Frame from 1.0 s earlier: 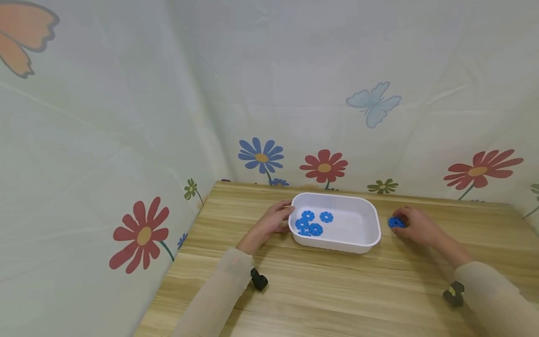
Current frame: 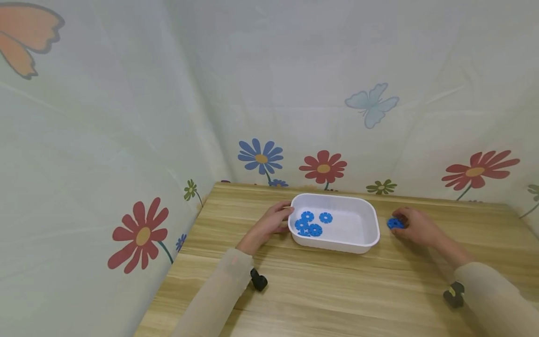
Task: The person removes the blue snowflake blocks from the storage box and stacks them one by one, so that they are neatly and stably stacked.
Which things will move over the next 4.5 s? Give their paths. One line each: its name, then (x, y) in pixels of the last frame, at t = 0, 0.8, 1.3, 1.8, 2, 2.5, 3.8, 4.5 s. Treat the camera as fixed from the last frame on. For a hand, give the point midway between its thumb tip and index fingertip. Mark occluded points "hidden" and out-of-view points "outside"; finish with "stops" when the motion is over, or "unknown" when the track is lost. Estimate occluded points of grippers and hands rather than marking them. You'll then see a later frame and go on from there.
blue snowflake block: (325, 218) (325, 218) (325, 218) (326, 220) (327, 220) (328, 220) (344, 210) (391, 204)
right hand: (383, 221) (330, 207) (318, 213) (317, 218) (317, 219) (317, 220) (333, 210) (378, 203)

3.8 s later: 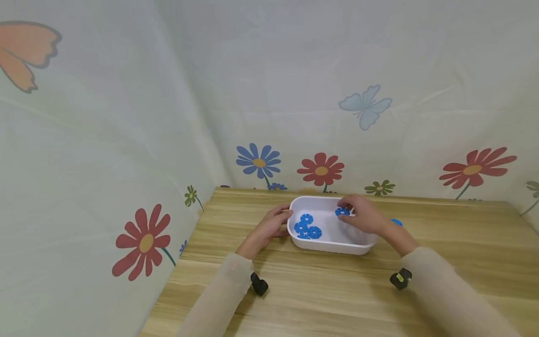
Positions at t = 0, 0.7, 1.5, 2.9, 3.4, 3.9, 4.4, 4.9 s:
blue snowflake block: (343, 212) (388, 204) (394, 224) stops
right hand: (331, 212) (376, 204) (381, 222) stops

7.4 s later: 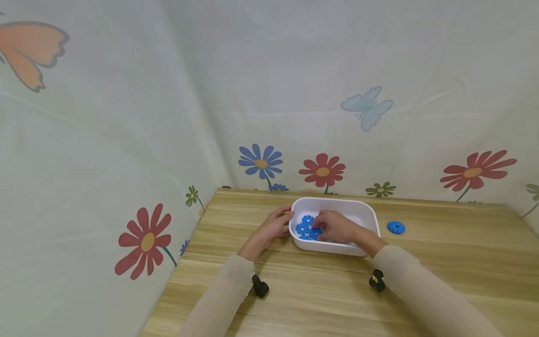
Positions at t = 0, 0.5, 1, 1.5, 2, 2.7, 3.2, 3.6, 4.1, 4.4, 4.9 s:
blue snowflake block: (316, 233) (316, 230) (356, 209) (396, 215) (399, 225) stops
right hand: (307, 232) (308, 230) (346, 210) (383, 215) (386, 225) (387, 226) (384, 226) (383, 225) (381, 226) (381, 226) (386, 225)

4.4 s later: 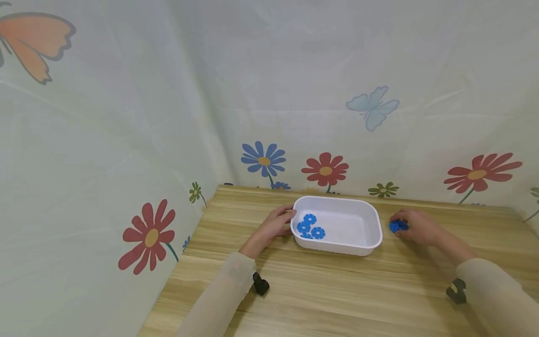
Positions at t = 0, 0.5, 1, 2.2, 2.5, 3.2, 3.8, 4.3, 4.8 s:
right hand: (383, 226) (388, 225) (386, 225) (343, 204) (320, 212) (310, 228) stops

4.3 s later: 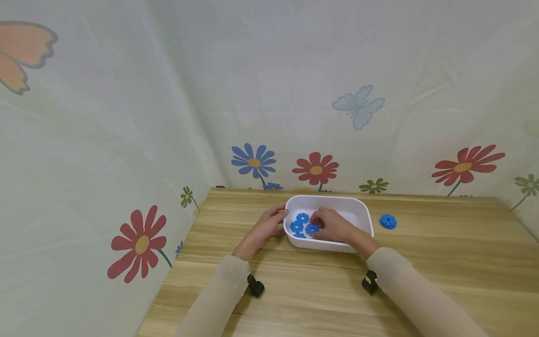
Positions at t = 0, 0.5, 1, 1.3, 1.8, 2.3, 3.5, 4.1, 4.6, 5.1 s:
blue snowflake block: (312, 229) (313, 228) (314, 227) (328, 215) (373, 200) (388, 213) (388, 218) stops
right hand: (305, 228) (305, 228) (306, 225) (321, 215) (365, 201) (378, 212) (377, 218) stops

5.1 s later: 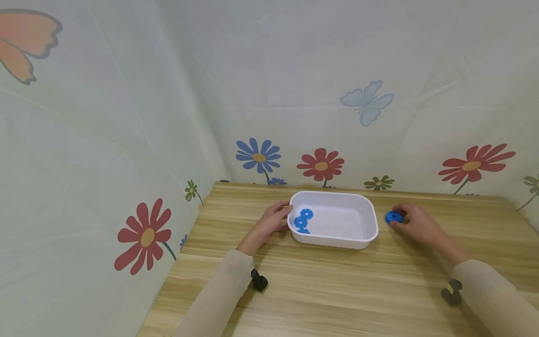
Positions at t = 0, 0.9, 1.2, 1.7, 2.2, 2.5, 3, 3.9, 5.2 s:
blue snowflake block: (307, 213) (307, 213) (307, 213) (307, 215) (310, 217) (314, 218) (319, 219) (362, 202) (394, 215)
right hand: (382, 215) (329, 203) (310, 207) (300, 212) (302, 216) (304, 218) (309, 219) (352, 202) (383, 212)

